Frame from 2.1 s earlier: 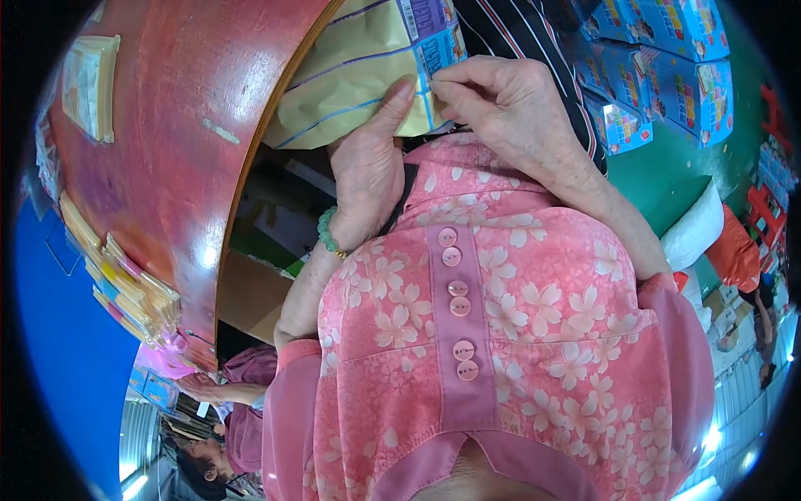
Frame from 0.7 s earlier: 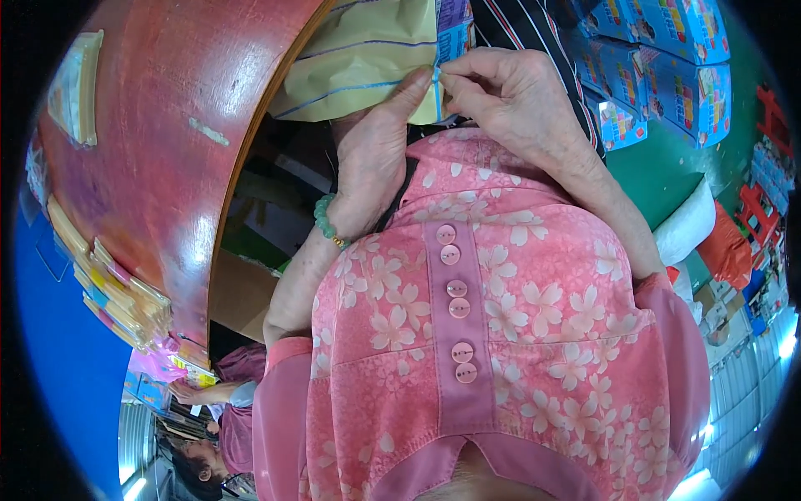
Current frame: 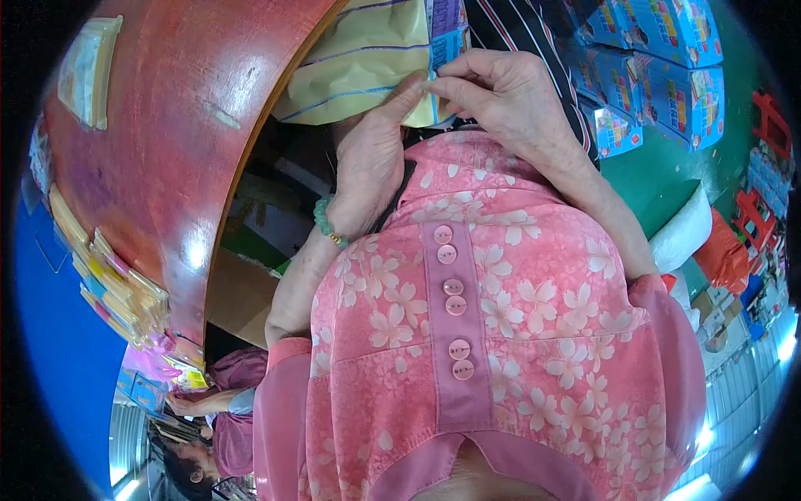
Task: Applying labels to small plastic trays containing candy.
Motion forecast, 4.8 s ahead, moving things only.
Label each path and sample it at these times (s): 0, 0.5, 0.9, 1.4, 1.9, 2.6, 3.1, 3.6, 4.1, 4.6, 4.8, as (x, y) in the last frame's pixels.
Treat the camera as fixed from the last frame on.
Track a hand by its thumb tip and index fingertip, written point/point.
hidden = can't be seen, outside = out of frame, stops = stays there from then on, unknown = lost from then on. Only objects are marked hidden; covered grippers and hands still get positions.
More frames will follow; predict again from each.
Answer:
yellow label backing sheet: (365, 63) (359, 66) (357, 67) (345, 81) (366, 69) (396, 27) (380, 53) stops
blue printed label strip: (448, 49) (441, 48) (439, 47) (432, 45) (525, 5) outside (578, 3) (507, 44) (301, 231) (235, 230) (242, 258)
left hand: (415, 80)/(414, 63) (414, 80)/(402, 61) (406, 83)/(384, 60) (347, 91)/(307, 74) (304, 104)/(266, 98) (321, 42)/(306, 37) (370, 98)/(357, 104) (422, 132)/(432, 104) (247, 266)/(254, 234) (146, 361)/(136, 338) (144, 389)/(138, 375)
right hand: (441, 86)/(439, 83) (450, 81)/(441, 75) (449, 82)/(444, 76) (461, 72)/(457, 69) (626, 43)/(606, 31) (700, 55)/(680, 33) (657, 54)/(641, 43) (496, 137)/(491, 132) (545, 77)/(540, 17) (403, 55)/(329, 41) (361, 53)/(322, 61)

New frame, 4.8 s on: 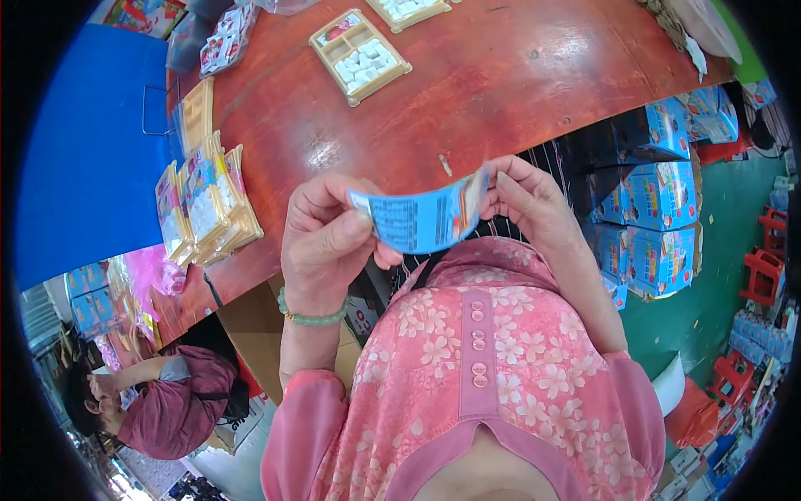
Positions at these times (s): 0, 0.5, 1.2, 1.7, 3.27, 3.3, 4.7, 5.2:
blue printed label strip: (441, 217) (422, 127) (314, 77) (314, 47) (341, 47) (342, 47) (371, 50) (463, 142)
yellow plastic candy tray: (359, 55) (359, 55) (359, 55) (359, 55) (359, 55) (359, 55) (370, 68) (457, 160)
left hand: (356, 217)/(367, 208) (320, 158)/(318, 150) (253, 106)/(255, 106) (262, 65)/(259, 61) (312, 55)/(294, 54) (312, 55)/(294, 54) (349, 54)/(318, 49) (430, 131)/(393, 107)
right hand: (504, 178)/(478, 173) (513, 109)/(507, 109) (368, 43)/(381, 48) (369, 35)/(378, 36) (374, 40)/(388, 40) (374, 40)/(388, 40) (418, 48)/(421, 48) (510, 169)/(516, 162)

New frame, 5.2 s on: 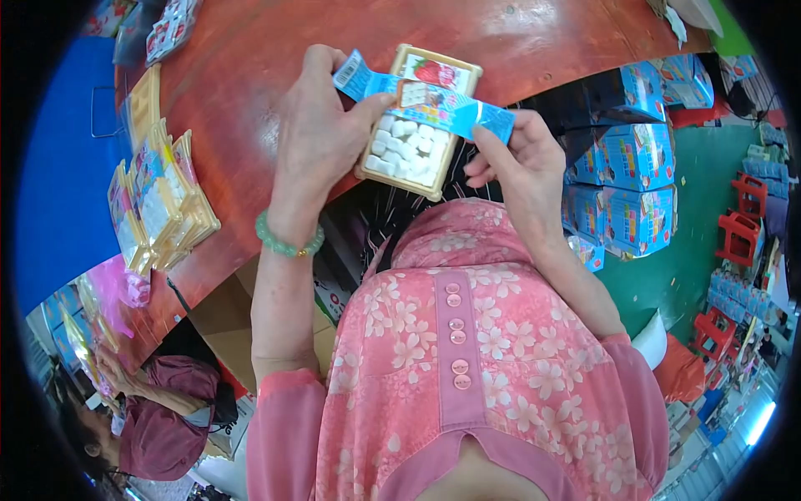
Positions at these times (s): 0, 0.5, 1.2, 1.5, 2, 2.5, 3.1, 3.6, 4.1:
blue printed label strip: (425, 103) (452, 110) (461, 138) (470, 164) (512, 242) (495, 185) (532, 205) (508, 237) (522, 254)
yellow plastic candy tray: (419, 123) (447, 132) (461, 148) (475, 170) (522, 234) (497, 187) (532, 200) (552, 253) (545, 277)
left hand: (388, 94)/(344, 70) (421, 104)/(379, 72) (426, 133)/(384, 113) (441, 156)/(410, 137) (478, 228)/(447, 180) (462, 186)/(427, 157) (505, 206)/(475, 165) (503, 260)/(517, 210) (502, 300)/(534, 217)
right hand: (481, 130)/(487, 122) (500, 139)/(502, 136) (510, 157)/(514, 155) (522, 179)/(497, 136) (536, 214)/(506, 192) (566, 216)/(564, 195) (552, 214)/(538, 190) (550, 251)/(533, 234) (550, 268)/(534, 229)

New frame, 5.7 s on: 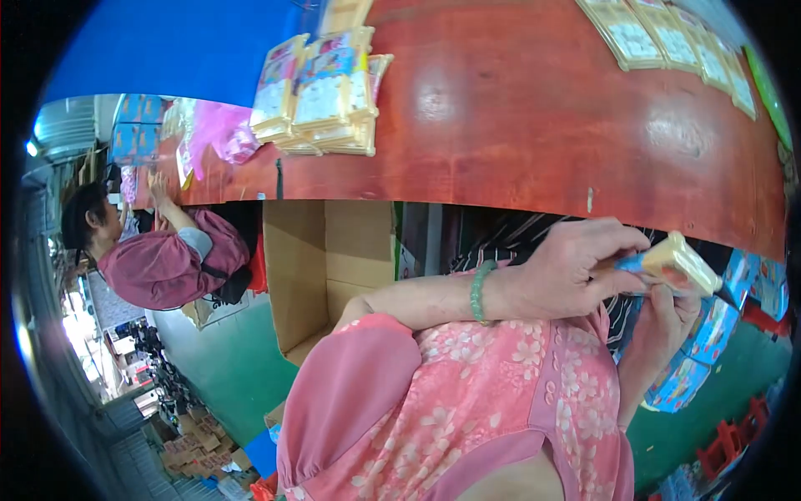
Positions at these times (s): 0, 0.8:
blue printed label strip: (636, 264) outside
yellow plastic candy tray: (661, 269) outside
left hand: (630, 289)/(642, 253) outside
right hand: (654, 294)/(661, 267) (616, 269)/(610, 253)

